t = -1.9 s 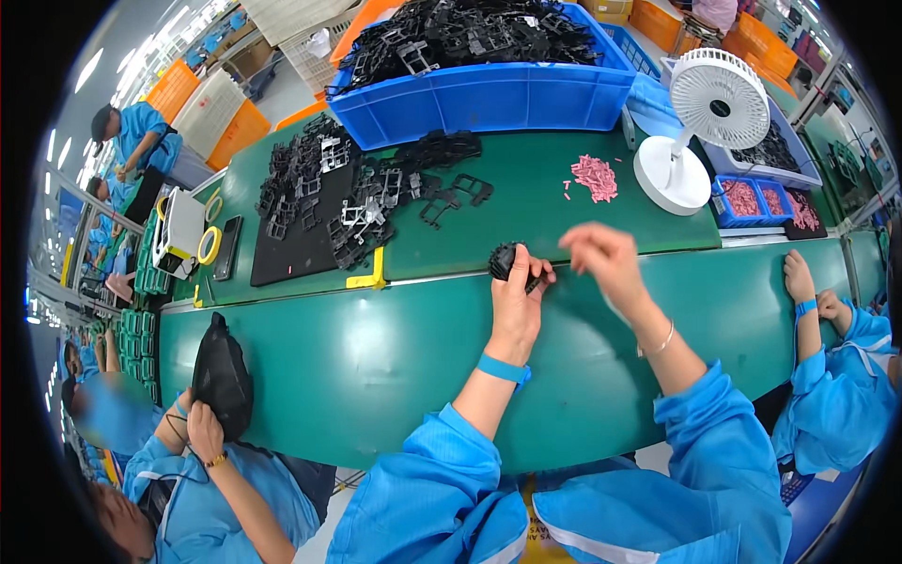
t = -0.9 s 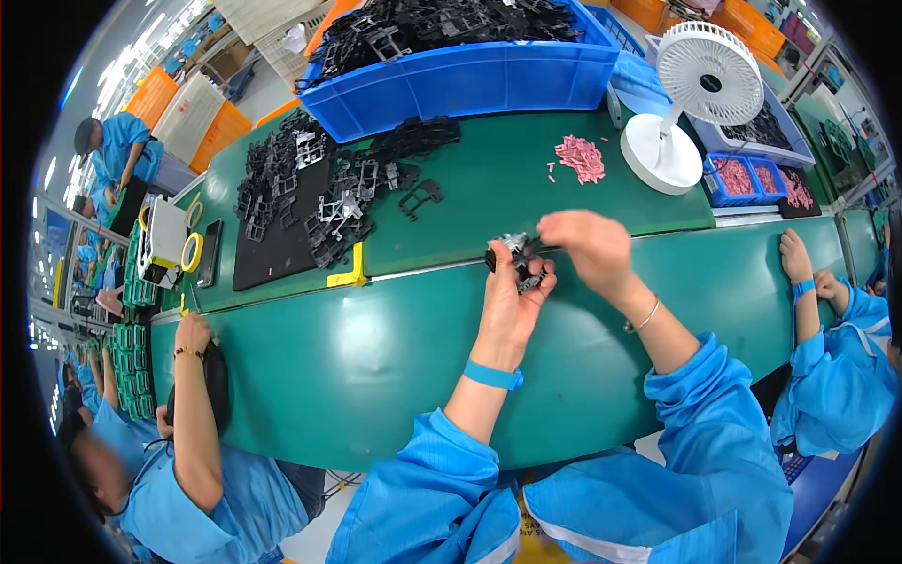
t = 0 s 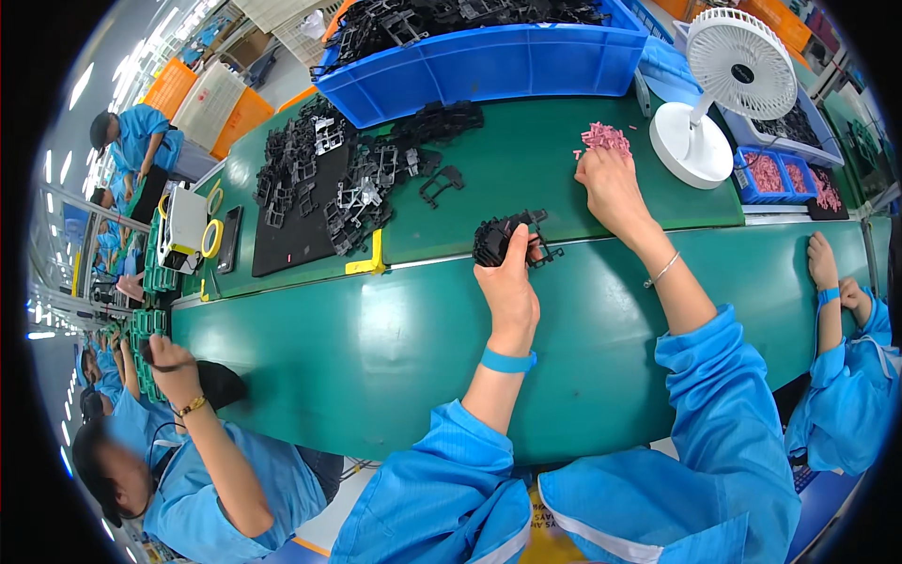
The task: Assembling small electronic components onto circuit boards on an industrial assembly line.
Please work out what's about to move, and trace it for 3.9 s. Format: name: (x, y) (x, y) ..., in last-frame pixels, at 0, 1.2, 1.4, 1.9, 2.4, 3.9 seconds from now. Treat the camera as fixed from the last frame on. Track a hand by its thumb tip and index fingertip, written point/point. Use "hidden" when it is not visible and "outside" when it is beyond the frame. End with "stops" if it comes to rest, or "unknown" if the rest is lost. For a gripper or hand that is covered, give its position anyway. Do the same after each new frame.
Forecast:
stack of black plastic frames: (493, 243) (491, 241) (492, 242) (506, 235) (446, 242) (504, 239)
black plastic frame: (441, 186) (441, 186) (441, 186) (441, 186) (450, 196) (537, 263)
left hand: (519, 228)/(518, 225) (519, 230)/(518, 229) (520, 233)/(518, 230) (537, 228)/(541, 223) (468, 221)/(478, 238) (522, 241)/(518, 236)
right hand: (586, 174)/(589, 174) (544, 223)/(546, 217) (548, 207)/(539, 201) (536, 220)/(528, 213) (478, 200)/(463, 188) (558, 181)/(561, 177)

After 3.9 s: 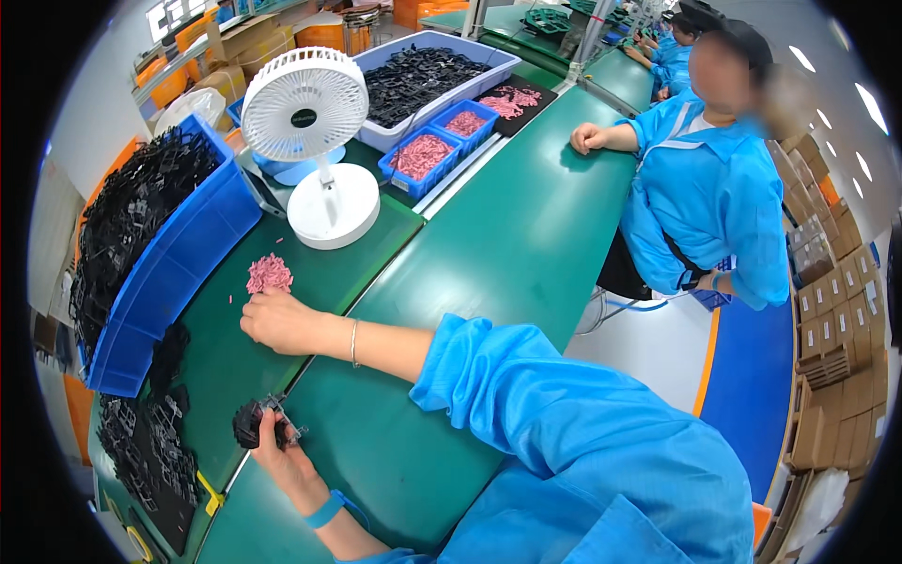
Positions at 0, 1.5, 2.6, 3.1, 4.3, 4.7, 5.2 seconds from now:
stack of black plastic frames: (254, 423) (263, 414) (265, 403) (251, 410) (267, 414) (256, 417) (254, 419)
black plastic frame: (286, 420) (280, 398) hidden hidden hidden hidden hidden
left hand: (264, 413)/(261, 412) (270, 398)/(269, 400) (279, 388)/(283, 385) (260, 397)/(265, 398) (275, 407)/(271, 401) (266, 402)/(262, 399) (264, 401)/(260, 398)
right hand: (259, 338)/(258, 333) (283, 375)/(279, 375) (279, 376)/(277, 370) (189, 331)/(171, 330) (260, 380)/(245, 370) (272, 321)/(273, 315) (274, 313)/(273, 310)

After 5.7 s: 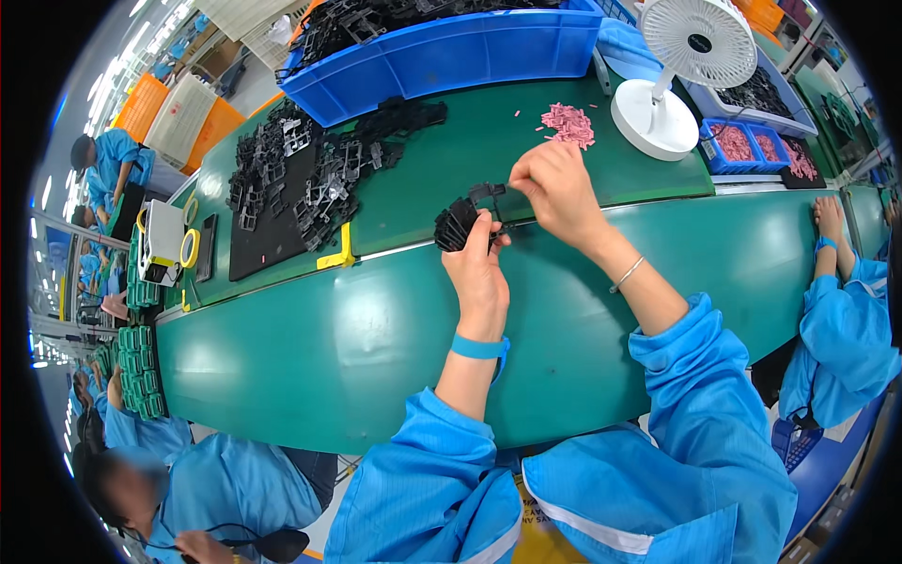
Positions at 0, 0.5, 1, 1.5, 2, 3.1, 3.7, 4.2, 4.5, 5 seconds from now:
stack of black plastic frames: (455, 226) (464, 223) (482, 209) (516, 185) (527, 202) hidden (482, 241) stops
black plastic frame: (489, 206) (495, 200) (508, 187) hidden hidden hidden hidden hidden hidden hidden
black waist bag: (279, 544) (279, 544) (279, 544) (279, 544) (279, 544) (218, 494) (293, 534) (267, 525) (291, 520) hidden
left hand: (484, 215)/(477, 210) (492, 213)/(489, 207) (505, 203)/(510, 202) (515, 203)/(498, 195) (562, 249)/(491, 190) (322, 525)/(310, 513) outside (176, 514)/(177, 512) (188, 538)/(188, 536) (127, 494)/(125, 491)
right hand: (519, 185)/(524, 182) (522, 188)/(524, 187) (528, 182)/(521, 173) (545, 165)/(538, 154) (539, 147)/(530, 132) (172, 382)/(169, 360) (278, 480)/(279, 479) (140, 471)/(136, 465) (135, 522)/(125, 520) (126, 516)/(118, 515)

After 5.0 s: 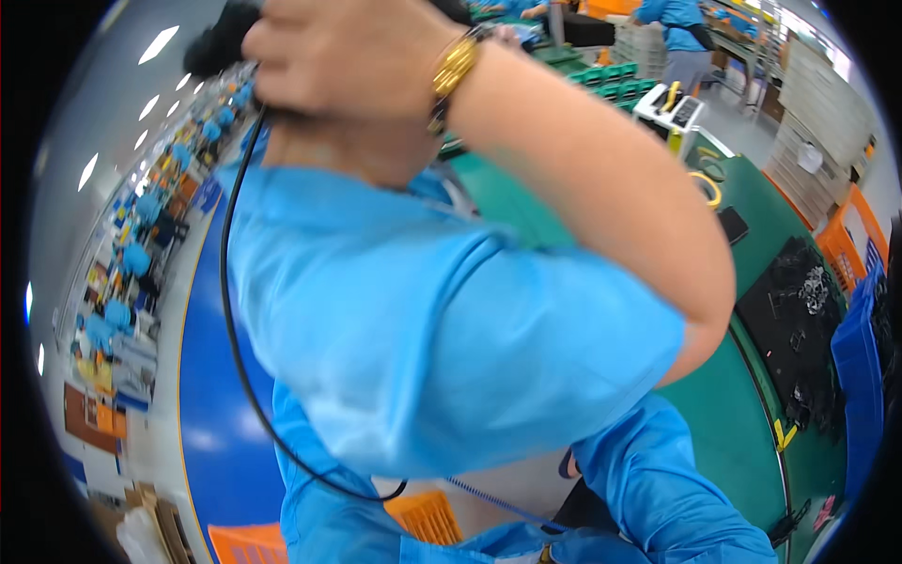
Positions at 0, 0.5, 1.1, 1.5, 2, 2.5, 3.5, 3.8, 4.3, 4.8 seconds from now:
black waist bag: hidden hidden hidden (466, 445) (498, 515) (602, 530) (687, 447) (701, 457) stops
left hand: (352, 114)/(353, 105) (491, 87)/(486, 59) (320, 247)/(313, 227) (292, 381)/(288, 360) (277, 508)/(265, 480) (837, 414)/(893, 309) (800, 324)/(819, 316) (770, 436)/(782, 408) (782, 443)/(804, 407) (785, 443)/(825, 404)
right hand: (304, 121)/(296, 92) outside (293, 47)/outside (591, 315)/(581, 312) (694, 406)/(681, 404) (839, 441)/(835, 433) unknown

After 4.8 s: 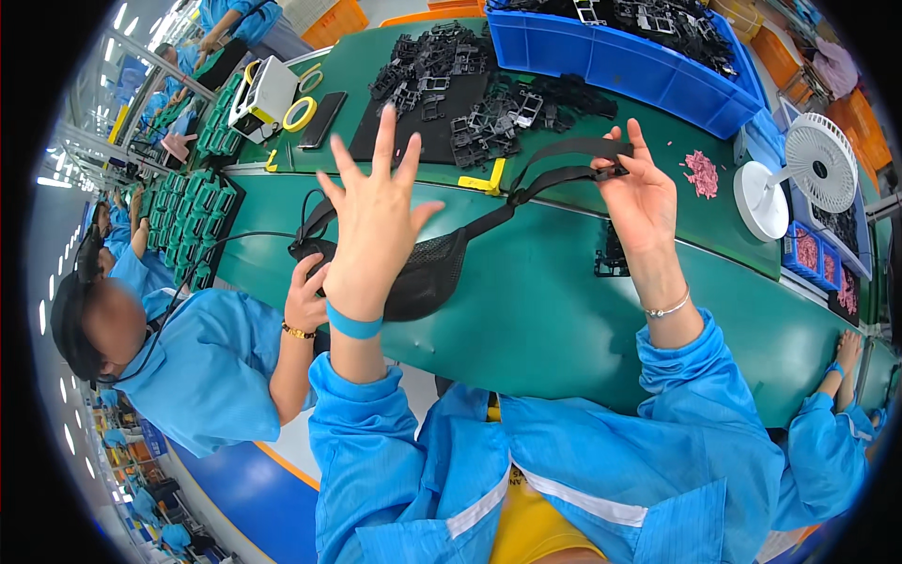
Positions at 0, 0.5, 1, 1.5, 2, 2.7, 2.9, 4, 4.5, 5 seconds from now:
black waist bag: (420, 276) (371, 285) (345, 211) (375, 126) (415, 80) (394, 119) (393, 121) (415, 106) (395, 108) (395, 105)
left hand: (432, 205)/(418, 142) (516, 223)/(486, 163) (491, 225)/(513, 190) (436, 156)/(430, 133) (454, 114)/(455, 91) (430, 117)/(435, 95) (422, 120)/(428, 99) (469, 182)/(461, 121) (467, 154)/(464, 138) (463, 146)/(461, 139)
right hand: (630, 154)/(628, 124) (624, 156)/(624, 131) (511, 232)/(503, 195) (537, 183)/(539, 157) (487, 119)/(494, 86) (467, 137)/(473, 111) (477, 137)/(476, 113) (499, 179)/(493, 148) (479, 221)/(470, 205) (466, 115)/(462, 123)

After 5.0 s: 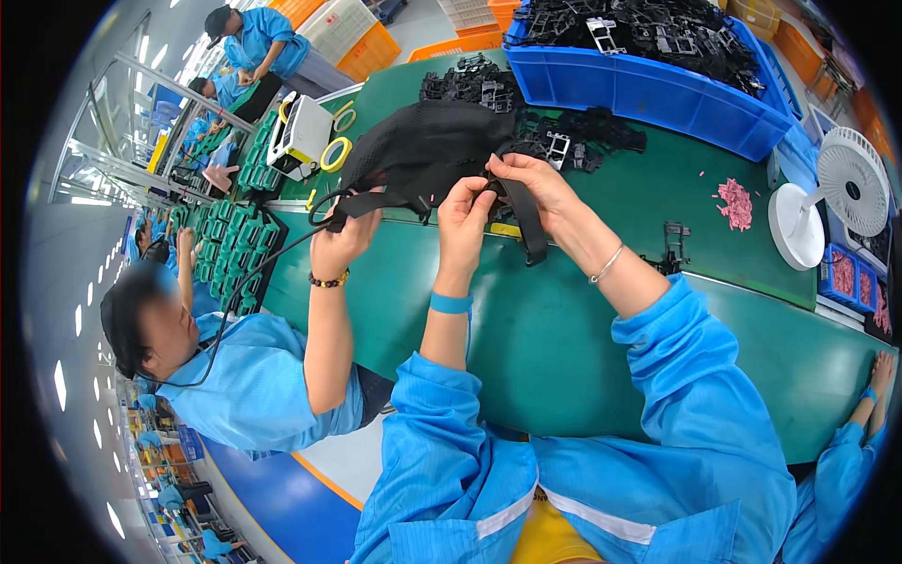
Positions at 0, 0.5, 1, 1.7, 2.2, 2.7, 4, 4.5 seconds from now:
black waist bag: (423, 152) (443, 155) (453, 162) (450, 166) (449, 166) (447, 169) (445, 165) (439, 165)
left hand: (492, 191)/(490, 184) (509, 200)/(503, 188) (519, 198)/(510, 169) (536, 176)/(526, 146) (536, 173)/(529, 149) (549, 176)/(541, 150) (539, 182)/(532, 154) (511, 170)/(509, 156)
right hand: (493, 159)/(490, 167) (513, 154)/(506, 170) (528, 165)/(525, 171) (555, 161)/(551, 159) (558, 158)/(553, 152) (553, 161)/(551, 160) (557, 177)/(548, 156) (564, 173)/(563, 151)

